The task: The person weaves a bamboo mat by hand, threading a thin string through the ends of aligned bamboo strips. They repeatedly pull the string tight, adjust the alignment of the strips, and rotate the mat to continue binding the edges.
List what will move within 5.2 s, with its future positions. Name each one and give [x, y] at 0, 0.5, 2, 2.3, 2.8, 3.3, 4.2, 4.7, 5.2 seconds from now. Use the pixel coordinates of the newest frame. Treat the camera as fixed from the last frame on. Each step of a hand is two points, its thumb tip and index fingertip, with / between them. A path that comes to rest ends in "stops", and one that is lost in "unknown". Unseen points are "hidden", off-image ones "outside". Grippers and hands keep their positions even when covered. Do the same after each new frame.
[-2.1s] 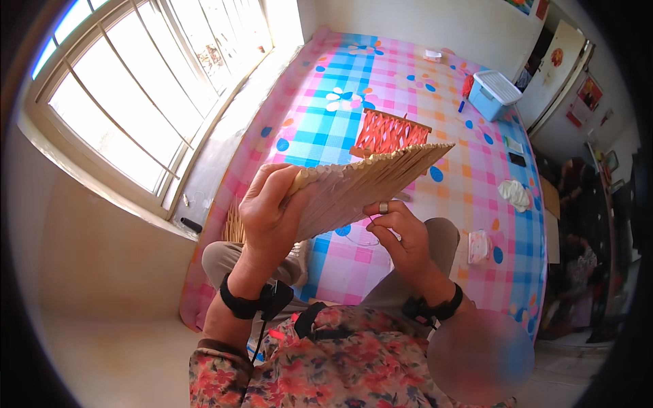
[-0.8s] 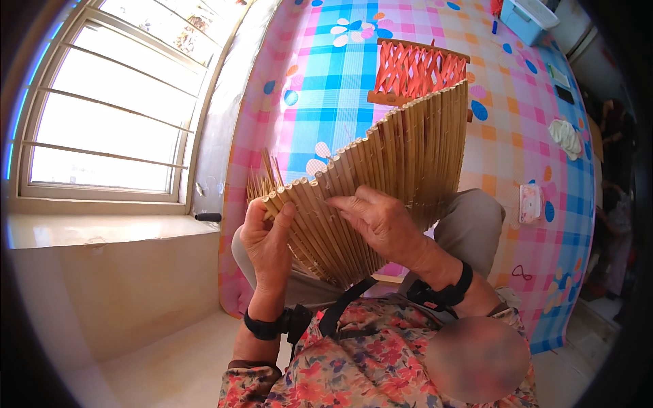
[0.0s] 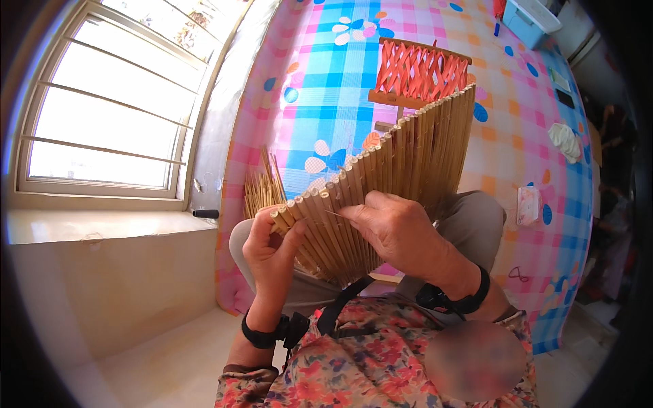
woven bamboo mat: [386, 182] [416, 268] [409, 275] [408, 276] [407, 276] [405, 273] [404, 270] [405, 271] [409, 273]
needle with thin string: [334, 213] hidden hidden hidden hidden hidden hidden hidden [417, 328]
left hand: [302, 224]/[291, 212] [371, 341]/[378, 325] [366, 354]/[378, 339] [366, 353]/[378, 339] [365, 352]/[376, 338] [365, 348]/[373, 333] [362, 348]/[372, 333] [363, 349]/[373, 333] [364, 353]/[376, 339]
right hand: [361, 225]/[347, 215] [419, 333]/[412, 323] [424, 346]/[422, 336] [425, 347]/[423, 336] [420, 342]/[423, 336] [426, 347]/[425, 337] [429, 343]/[425, 334] [430, 341]/[424, 332] [430, 342]/[427, 337]

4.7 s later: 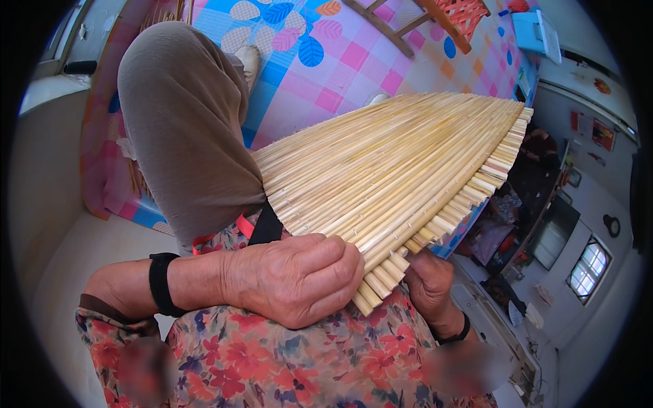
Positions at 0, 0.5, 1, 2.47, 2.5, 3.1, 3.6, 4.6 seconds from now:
left hand: [329, 282]/[354, 261] [332, 289]/[359, 270] [343, 295]/[364, 276] [349, 282]/[369, 261] [348, 282]/[369, 261] [347, 279]/[367, 260] [342, 280]/[358, 260] [343, 282]/[358, 262]

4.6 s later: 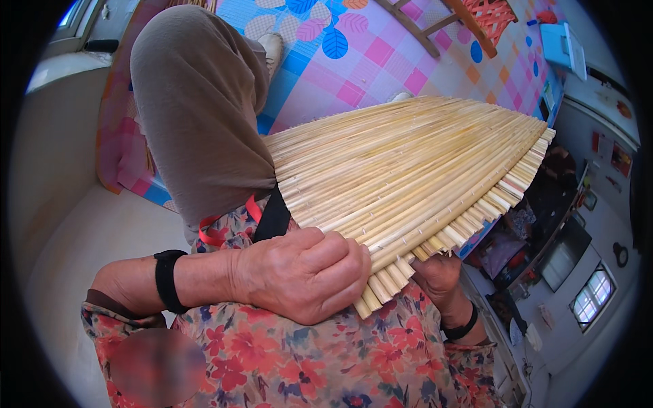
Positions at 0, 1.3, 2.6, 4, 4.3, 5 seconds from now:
woven bamboo mat: [403, 171] [407, 171] [423, 174] [456, 29] [438, 23] [419, 5]
needle with thin string: hidden hidden [386, 223] [355, 62] [341, 84] [306, 103]
left hand: [342, 273]/[359, 253] [343, 270]/[362, 249] [355, 268]/[383, 249] [321, 56]/[335, 62] [323, 70]/[333, 69] [294, 103]/[303, 75]
right hand: [390, 261]/[391, 244] [395, 263]/[399, 255] [478, 211]/[450, 181] [419, 105]/[412, 82] [408, 122]/[402, 98] [396, 129]/[383, 98]

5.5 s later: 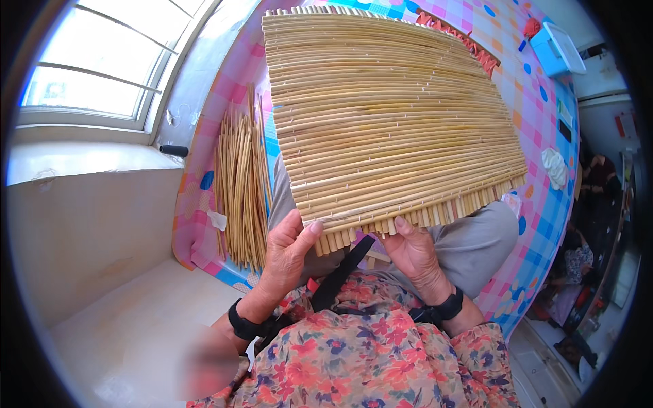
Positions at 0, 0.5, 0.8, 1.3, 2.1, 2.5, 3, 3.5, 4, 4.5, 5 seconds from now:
woven bamboo mat: [390, 120] [405, 127] [412, 122] [445, 113] [449, 113] [440, 121] [443, 107] [439, 97] [446, 101] [452, 105] [446, 118]
needle with thin string: [333, 219] [341, 212] [353, 197] [325, 180] [322, 184] [319, 181] [315, 177] [318, 177] [321, 177] [317, 177] hidden
left hand: [318, 222]/[325, 206] [320, 241]/[301, 210] [318, 232]/[329, 223] [327, 214]/[341, 201] [328, 217]/[337, 202] [335, 227]/[349, 213] [326, 213]/[332, 197] [315, 209]/[313, 188] [322, 214]/[326, 194] [329, 214]/[340, 197] [346, 232]/[359, 217]
right hand: [399, 221]/[388, 198] [419, 211]/[413, 192] [436, 199]/[423, 182] [400, 221]/[390, 195] [366, 209]/[359, 192] [391, 211]/[387, 206] [387, 193]/[379, 183] [372, 202]/[370, 188] [368, 204]/[360, 187] [359, 201]/[346, 182] [384, 225]/[375, 198]

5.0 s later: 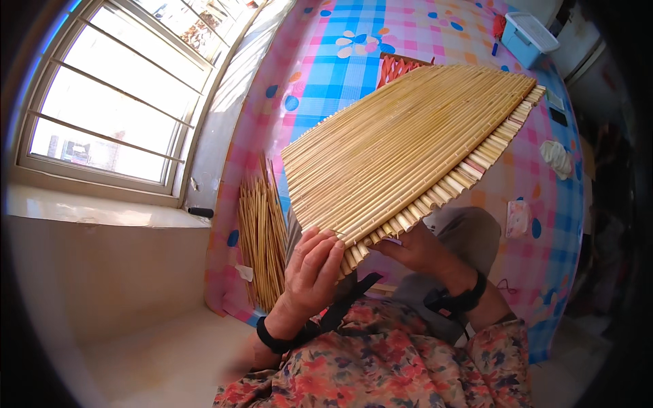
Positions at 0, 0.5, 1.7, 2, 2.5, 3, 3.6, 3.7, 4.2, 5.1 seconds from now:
woven bamboo mat: [400, 148] [395, 154] [390, 156] stops
left hand: [337, 257]/[342, 242] [343, 255]/[345, 240] [349, 259]/[347, 245] stops
right hand: [371, 248]/[360, 228] [366, 242]/[363, 227] [373, 252]/[368, 230] [370, 253]/[366, 228] [377, 255]/[371, 233] [372, 252]/[369, 231] [378, 256]/[373, 230] [377, 256]/[372, 231] [374, 251]/[369, 230] [379, 251]/[375, 232]

